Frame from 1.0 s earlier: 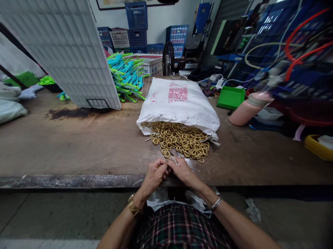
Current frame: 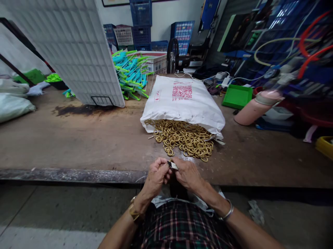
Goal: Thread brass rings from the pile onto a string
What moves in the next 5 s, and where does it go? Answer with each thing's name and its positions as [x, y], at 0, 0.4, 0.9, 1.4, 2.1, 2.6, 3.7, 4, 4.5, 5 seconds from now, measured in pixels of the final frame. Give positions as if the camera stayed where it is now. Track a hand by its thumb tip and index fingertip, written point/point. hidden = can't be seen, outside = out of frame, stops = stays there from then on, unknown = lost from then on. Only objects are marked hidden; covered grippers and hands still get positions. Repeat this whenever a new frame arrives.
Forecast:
small white-handled knife: [173, 165] [173, 165] [182, 158] [179, 159] [180, 162] [173, 167] [173, 150] [177, 152] [179, 160] [178, 157]
bunch of brass rings: [168, 166] [167, 166] [169, 163] [170, 165] [170, 164] [168, 166] [160, 178] [158, 175] [164, 162] [163, 165]
left hand: [170, 163]/[169, 166] [170, 163]/[168, 166] [171, 164]/[169, 168] [172, 165]/[170, 169] [170, 164]/[169, 169] [171, 165]/[168, 169] [165, 166]/[165, 166] [161, 163]/[161, 166] [169, 157]/[168, 158] [169, 161]/[169, 166]
right hand: [178, 169]/[172, 166] [179, 169]/[172, 165] [177, 157]/[175, 161] [171, 159]/[172, 166] [173, 161]/[173, 166] [177, 169]/[172, 168] [174, 152]/[174, 151] [177, 153]/[174, 153] [174, 158]/[171, 160] [171, 156]/[174, 167]

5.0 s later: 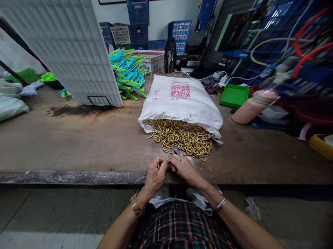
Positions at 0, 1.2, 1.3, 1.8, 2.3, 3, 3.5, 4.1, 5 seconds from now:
small white-handled knife: [177, 157] [176, 156] [176, 156] [177, 155] [177, 156] [173, 166] [172, 166] [171, 165] [177, 163]
bunch of brass rings: [162, 165] [165, 164] [165, 164] [167, 164] [168, 163] [164, 166] [161, 167] [162, 168] [166, 171]
left hand: [168, 161]/[168, 166] [170, 162]/[169, 168] [170, 162]/[169, 167] [169, 162]/[169, 167] [171, 161]/[171, 168] [167, 162]/[166, 167] [167, 164]/[166, 171] [167, 166]/[166, 172] [168, 170]/[168, 175]
right hand: [170, 156]/[173, 167] [170, 158]/[172, 164] [170, 157]/[172, 163] [170, 156]/[171, 165] [171, 157]/[172, 165] [177, 168]/[170, 165] [177, 170]/[171, 166] [175, 170]/[169, 166] [180, 164]/[176, 161]

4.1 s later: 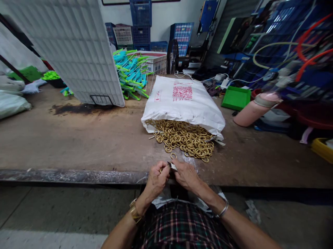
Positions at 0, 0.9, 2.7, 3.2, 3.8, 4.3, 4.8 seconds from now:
small white-handled knife: [173, 166] [179, 164] [214, 147] [196, 146] [188, 144] [200, 142] [212, 152]
left hand: [170, 166]/[168, 172] [171, 170]/[171, 176] [183, 178]/[185, 179] unknown
right hand: [178, 171]/[171, 167] [182, 165]/[178, 162] [213, 148]/[214, 142] [198, 148]/[198, 143] [189, 147]/[188, 142] [198, 142]/[196, 138] [207, 151]/[204, 148]

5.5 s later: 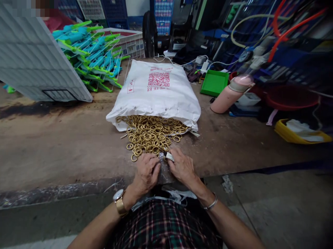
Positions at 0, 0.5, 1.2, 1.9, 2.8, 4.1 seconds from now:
small white-handled knife: [170, 156] [177, 154] [170, 157] [164, 164] [172, 147] [167, 152]
bunch of brass rings: hidden [168, 163] [162, 163] [158, 164] [160, 168] [156, 160]
left hand: [159, 165]/[161, 162] [165, 167]/[169, 159] [165, 164]/[165, 168] [159, 163]/[160, 167] [160, 168]/[162, 174] [155, 157]/[157, 161]
right hand: [170, 159]/[168, 154] [169, 159]/[168, 160] [163, 157]/[165, 164] [166, 167]/[161, 169] [171, 149]/[170, 147] [159, 154]/[160, 157]

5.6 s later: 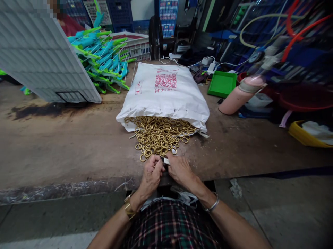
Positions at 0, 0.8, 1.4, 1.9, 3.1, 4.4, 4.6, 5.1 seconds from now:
small white-handled knife: [166, 161] [168, 156] [170, 154] [172, 153] [170, 159] [178, 148] [180, 147] [173, 160]
bunch of brass rings: [160, 163] [158, 159] [159, 158] [160, 158] [158, 167] [156, 176] [156, 176] [164, 164]
left hand: [163, 160]/[162, 164] [157, 155]/[159, 162] [157, 156]/[157, 160] [159, 156]/[158, 157] [159, 159]/[159, 163] [159, 162]/[158, 171] [160, 163]/[158, 166] [165, 158]/[165, 161]
right hand: [171, 164]/[167, 159] [160, 153]/[162, 161] [162, 154]/[165, 161] [164, 153]/[166, 162] [166, 158]/[165, 163] [177, 149]/[177, 149] [182, 149]/[181, 148] [173, 161]/[169, 160]

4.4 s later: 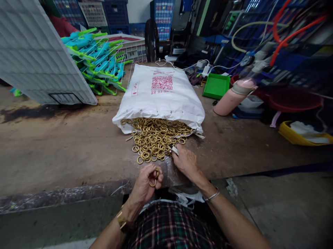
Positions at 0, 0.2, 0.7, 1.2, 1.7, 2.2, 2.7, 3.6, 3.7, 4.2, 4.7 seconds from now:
small white-handled knife: [175, 150] [177, 149] [170, 162] [170, 158] [171, 158] [164, 166] [171, 153] [170, 156] [169, 157] [165, 158] [164, 165]
bunch of brass rings: [153, 178] [154, 178] [161, 166] [160, 165] [160, 166] [158, 168] [154, 178] [156, 167] stops
left hand: [156, 165]/[155, 173] [157, 165]/[156, 169] [163, 161]/[163, 164] [162, 162]/[162, 168] [161, 163]/[162, 168] [160, 162]/[159, 168] [158, 164]/[159, 169] [157, 160]/[158, 160] [157, 161]/[159, 163] [158, 162]/[159, 169] [157, 162]/[158, 168]
right hand: [174, 151]/[174, 151] [179, 151]/[178, 150] [170, 163]/[167, 162] [164, 158]/[167, 168] [164, 159]/[166, 166] [166, 169]/[161, 168] [170, 154]/[168, 153] [163, 156]/[163, 158] [161, 158]/[162, 161] [159, 158]/[162, 164] [164, 166]/[161, 167]

